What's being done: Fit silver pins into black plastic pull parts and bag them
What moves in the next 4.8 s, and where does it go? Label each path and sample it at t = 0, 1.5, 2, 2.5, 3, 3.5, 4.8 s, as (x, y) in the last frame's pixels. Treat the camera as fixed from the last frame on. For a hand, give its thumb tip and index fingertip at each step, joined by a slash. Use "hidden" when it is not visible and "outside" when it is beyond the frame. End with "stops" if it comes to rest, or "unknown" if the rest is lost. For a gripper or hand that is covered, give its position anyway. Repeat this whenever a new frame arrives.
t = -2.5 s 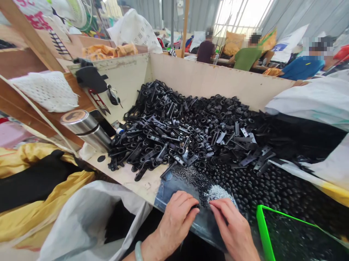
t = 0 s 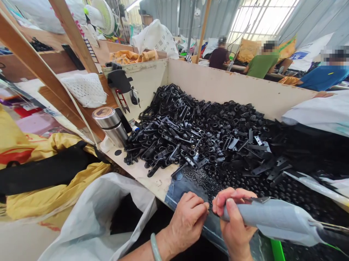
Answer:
black plastic ring pull: hidden hidden hidden (190, 214) (188, 221) (188, 223) (180, 192)
left hand: (206, 210)/(210, 213) (123, 214)/(126, 199) (183, 194)/(184, 182) (193, 210)/(199, 209) (192, 237)/(201, 226) (190, 239)/(194, 227) (208, 229)/(206, 238)
right hand: (227, 197)/(235, 198) (206, 192)/(207, 184) (194, 183)/(195, 176) (207, 200)/(199, 193) (197, 216)/(188, 217) (195, 218)/(188, 220) unknown

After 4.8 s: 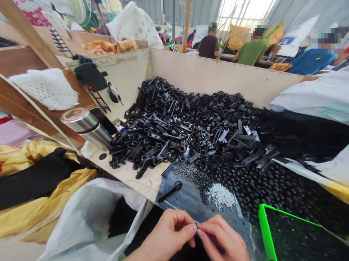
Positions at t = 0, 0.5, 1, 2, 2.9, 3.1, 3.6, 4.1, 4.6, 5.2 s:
black plastic ring pull: (170, 191) (170, 191) (170, 191) (170, 191) (170, 191) (170, 191) (170, 191) (170, 191) (179, 193) (189, 218)
left hand: (198, 227)/(197, 235) (195, 208)/(194, 213) (195, 208)/(195, 212) (194, 221)/(198, 227) (194, 224)/(197, 230) (194, 224)/(197, 230) (195, 222)/(197, 231) (189, 211)/(191, 222) (177, 197)/(179, 198) (199, 220)/(195, 211)

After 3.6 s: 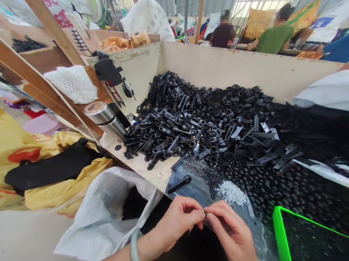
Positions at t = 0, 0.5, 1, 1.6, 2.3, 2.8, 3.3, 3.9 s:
black plastic ring pull: (179, 184) (179, 184) (189, 186) (199, 210) (198, 208) (198, 206) (197, 203) (197, 207)
flat black plastic plate: hidden hidden (221, 218) (220, 222) (214, 223) hidden hidden hidden
left hand: (205, 215)/(207, 224) (199, 203)/(201, 214) (187, 190)/(188, 191) (209, 213)/(205, 204) (204, 212)/(203, 209) (203, 216)/(202, 209) (202, 217)/(200, 209) (203, 215)/(203, 202)
right hand: (209, 216)/(205, 216) (210, 213)/(209, 206) (206, 208)/(203, 202) (207, 215)/(203, 205) (205, 218)/(201, 208) (203, 217)/(199, 205) (206, 205)/(202, 209) (205, 223)/(197, 209)

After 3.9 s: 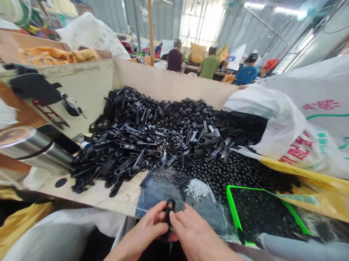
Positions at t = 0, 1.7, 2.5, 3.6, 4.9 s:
black plastic ring pull: (168, 217) (168, 202) (163, 209) (180, 201) (171, 204)
flat black plastic plate: hidden (181, 224) (170, 220) hidden hidden
left hand: (173, 222)/(173, 209) (168, 196)/(172, 190) (167, 194)/(172, 196) (175, 201)/(187, 194) (180, 207)/(186, 200)
right hand: (178, 229)/(169, 218) (174, 221)/(170, 203) unknown

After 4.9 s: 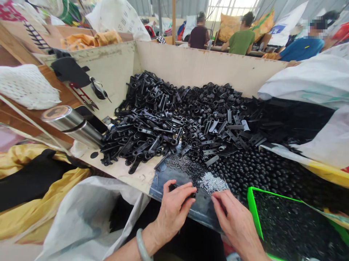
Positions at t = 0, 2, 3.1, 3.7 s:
grey electric screwdriver: hidden (264, 203) (250, 196) (245, 194)
right hand: (215, 200)/(212, 200) (219, 189)/(228, 179) (212, 182)/(220, 179) (209, 182)/(217, 178)

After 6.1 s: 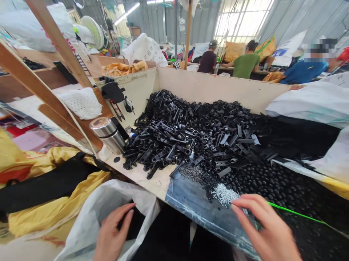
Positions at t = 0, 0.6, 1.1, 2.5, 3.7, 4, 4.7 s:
black plastic ring pull: hidden hidden hidden hidden hidden (180, 164) (192, 193)
left hand: (134, 212)/(136, 207) (181, 179)/(182, 181) (187, 180)/(186, 184) (201, 195)/(199, 204) (181, 176)/(183, 174) (176, 168)/(177, 172) (192, 204)/(195, 190)
right hand: (230, 209)/(233, 208) (212, 199)/(214, 202) (217, 203)/(215, 204) (202, 201)/(199, 197) (203, 207)/(202, 203) (202, 207)/(201, 207) (205, 207)/(203, 204)

